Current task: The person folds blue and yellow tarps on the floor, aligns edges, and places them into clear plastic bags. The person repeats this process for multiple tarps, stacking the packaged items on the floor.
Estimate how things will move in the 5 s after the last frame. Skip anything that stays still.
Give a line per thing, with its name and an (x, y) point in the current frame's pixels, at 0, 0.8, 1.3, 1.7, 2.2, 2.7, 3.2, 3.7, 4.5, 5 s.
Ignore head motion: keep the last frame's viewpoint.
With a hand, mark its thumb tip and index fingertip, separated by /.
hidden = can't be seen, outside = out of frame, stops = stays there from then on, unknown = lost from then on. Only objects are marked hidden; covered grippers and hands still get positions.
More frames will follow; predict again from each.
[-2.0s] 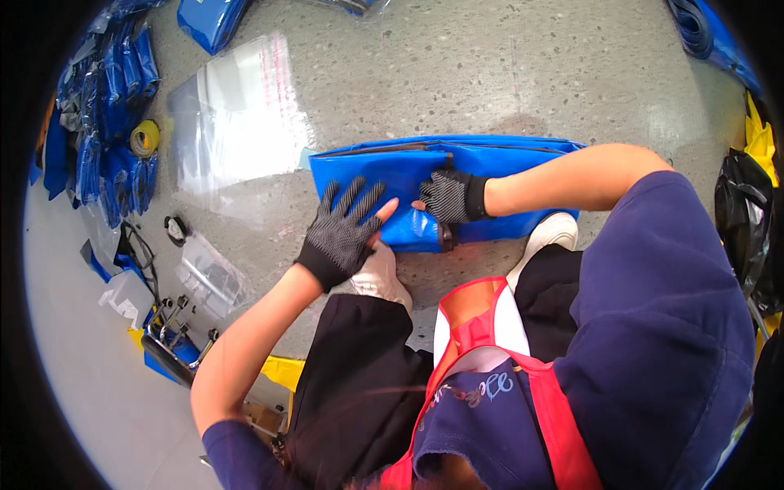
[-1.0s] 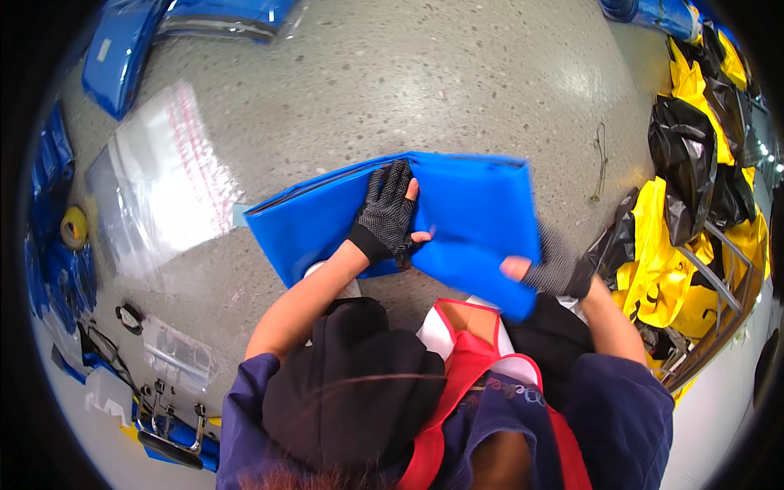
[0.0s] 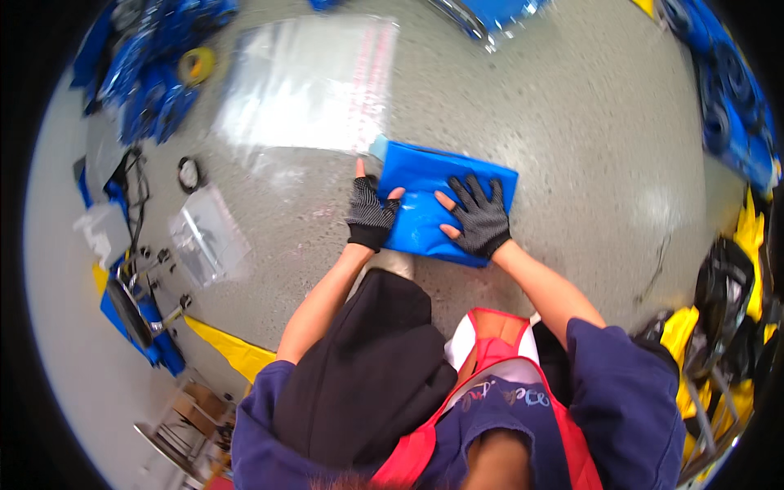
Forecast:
folded blue tarp: (443, 203) (360, 317) (317, 282) (333, 267) (384, 216) (426, 204) (386, 194) (337, 213) (307, 221) (298, 225)
clear plastic bag: hidden hidden hidden hidden (300, 102) (300, 102) (301, 110) (302, 116) (274, 133) (273, 138)
left hand: (402, 193)/(371, 165) (332, 334)/(308, 298) (323, 261)/(318, 244) (188, 181)/(185, 180) (299, 154)/(297, 129) (323, 168)/(328, 141) (301, 153)/(316, 132) (300, 166)/(299, 152) (290, 151)/(287, 145) (285, 157)/(281, 145)
right hand: (442, 229)/(440, 194) (387, 316)/(419, 284) (346, 267)/(331, 211) (339, 266)/(347, 244) (415, 216)/(433, 210) (458, 205)/(469, 199) (413, 188)/(430, 185) (336, 155)/(378, 125) (301, 167)/(318, 159) (301, 166)/(320, 160)

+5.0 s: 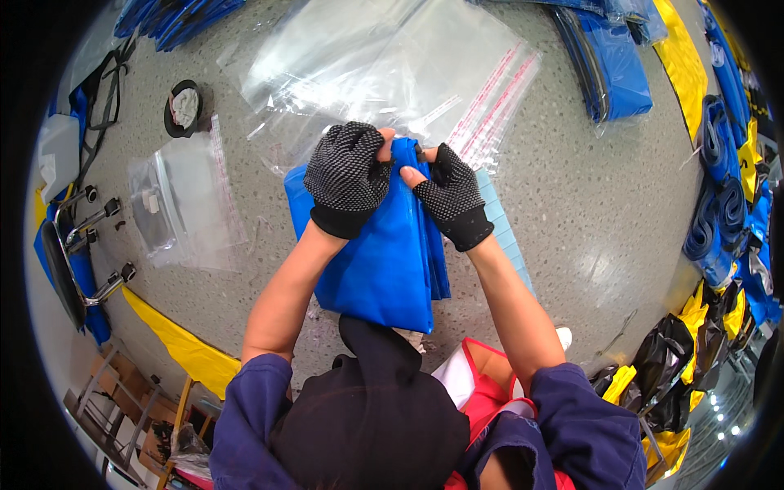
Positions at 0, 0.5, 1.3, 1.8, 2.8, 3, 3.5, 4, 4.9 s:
folded blue tarp: (374, 245) (368, 239) (380, 283) (375, 283) (445, 111) (416, 175) (457, 148) (412, 205) (418, 288)
clear plastic bag: (347, 108) (336, 119) (374, 210) (376, 250) (401, 65) (385, 167) (455, 160) (414, 216) (416, 255)
left hand: (385, 150)/(391, 133) (381, 199)/(393, 187) (338, 306)/(336, 268) (326, 289)/(328, 261) (390, 204)/(416, 162) (419, 294)/(449, 264) (377, 220)/(350, 179) (291, 235)/(321, 200) (267, 126)/(299, 125)
right hand: (399, 170)/(417, 169) (412, 163)/(419, 147) (432, 282)/(434, 253) (417, 286)/(422, 245) (605, 242)/(585, 169) (614, 257)/(585, 178) (664, 281)/(701, 169) (546, 171)/(522, 144) (532, 95)/(507, 120)

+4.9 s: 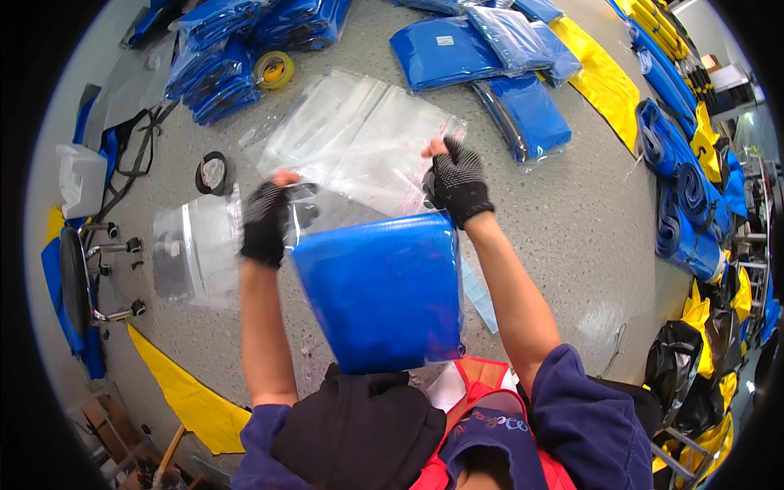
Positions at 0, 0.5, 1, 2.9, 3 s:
folded blue tarp: (382, 292) (390, 257) stops
clear plastic bag: (377, 263) (385, 257) (387, 253) (394, 243) (394, 243)
left hand: (282, 176)/(299, 181) (327, 177)/(343, 183) (334, 189)/(339, 187) (310, 236)/(315, 230) (304, 237)/(309, 231)
right hand: (436, 143)/(427, 165) (351, 186)/(350, 185) (363, 156)/(368, 153) (457, 215)/(451, 204) (459, 216)/(451, 205)

